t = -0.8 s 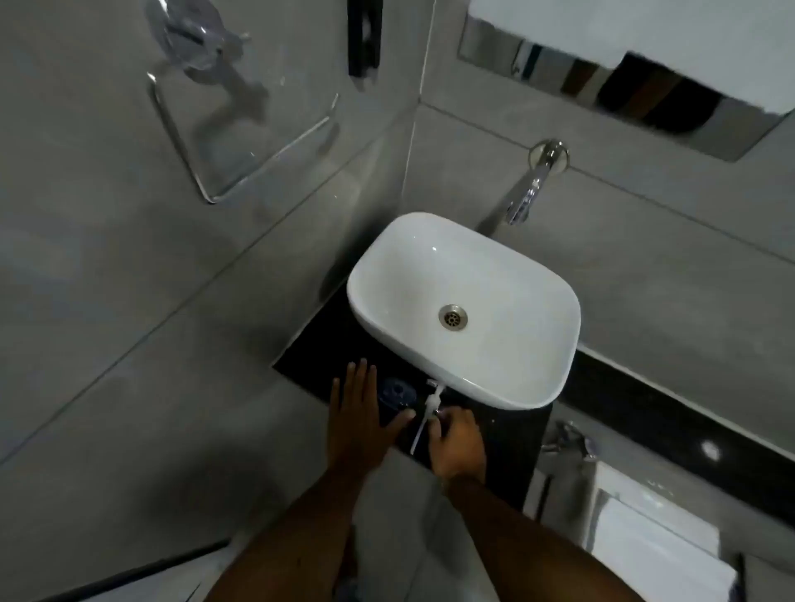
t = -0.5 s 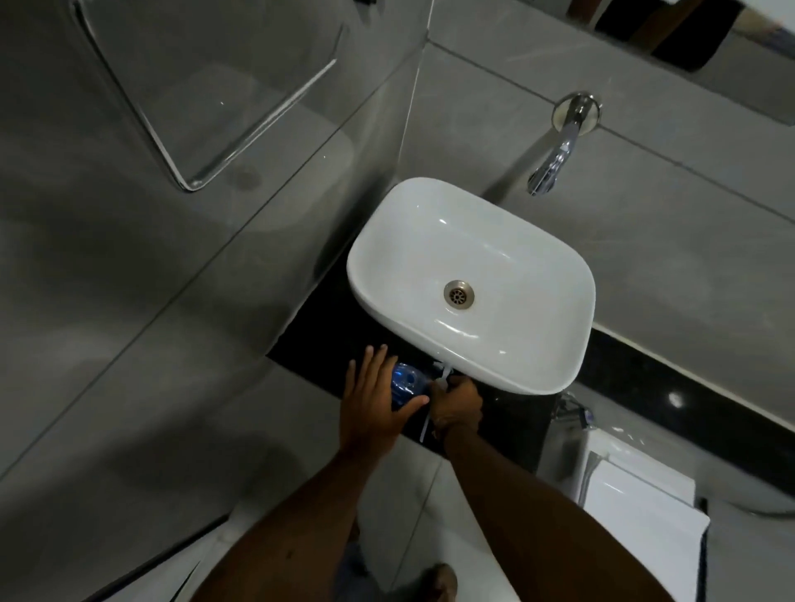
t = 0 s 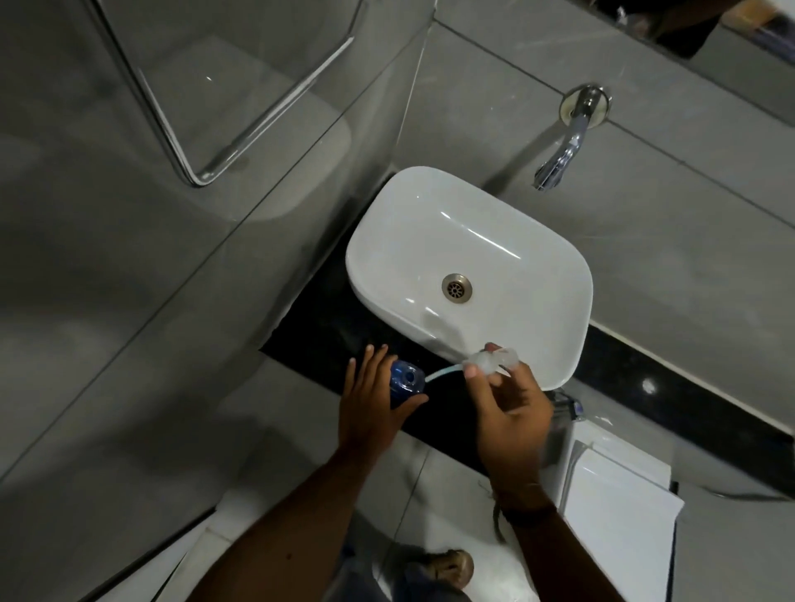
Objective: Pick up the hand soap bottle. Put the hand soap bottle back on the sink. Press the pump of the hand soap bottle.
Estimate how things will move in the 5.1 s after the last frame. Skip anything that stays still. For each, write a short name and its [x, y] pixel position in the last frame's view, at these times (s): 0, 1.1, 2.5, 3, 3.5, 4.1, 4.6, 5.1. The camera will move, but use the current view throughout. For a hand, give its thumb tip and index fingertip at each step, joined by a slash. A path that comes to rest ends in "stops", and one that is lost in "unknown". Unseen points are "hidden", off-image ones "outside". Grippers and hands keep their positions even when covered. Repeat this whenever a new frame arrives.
blue hand soap bottle: [405, 381] [403, 380] [400, 378] [400, 377] [402, 379] [403, 382] [347, 341] [315, 328]
white soap pump with tube: [486, 362] [416, 375] [413, 374] [411, 374] [410, 376] [413, 376] [356, 333] [320, 319]
left hand: [425, 392]/[391, 357] [417, 389]/[391, 361] [417, 390]/[391, 359] [408, 380]/[390, 363] [406, 379]/[390, 360] [421, 393]/[393, 357] [365, 353]/[340, 316] [328, 340]/[305, 304]
right hand: [472, 370]/[480, 356] [390, 407]/[415, 378] [398, 382]/[410, 377] [395, 373]/[425, 379] [398, 389]/[406, 367] [425, 384]/[415, 377] [370, 342]/[363, 336] [334, 329]/[333, 325]

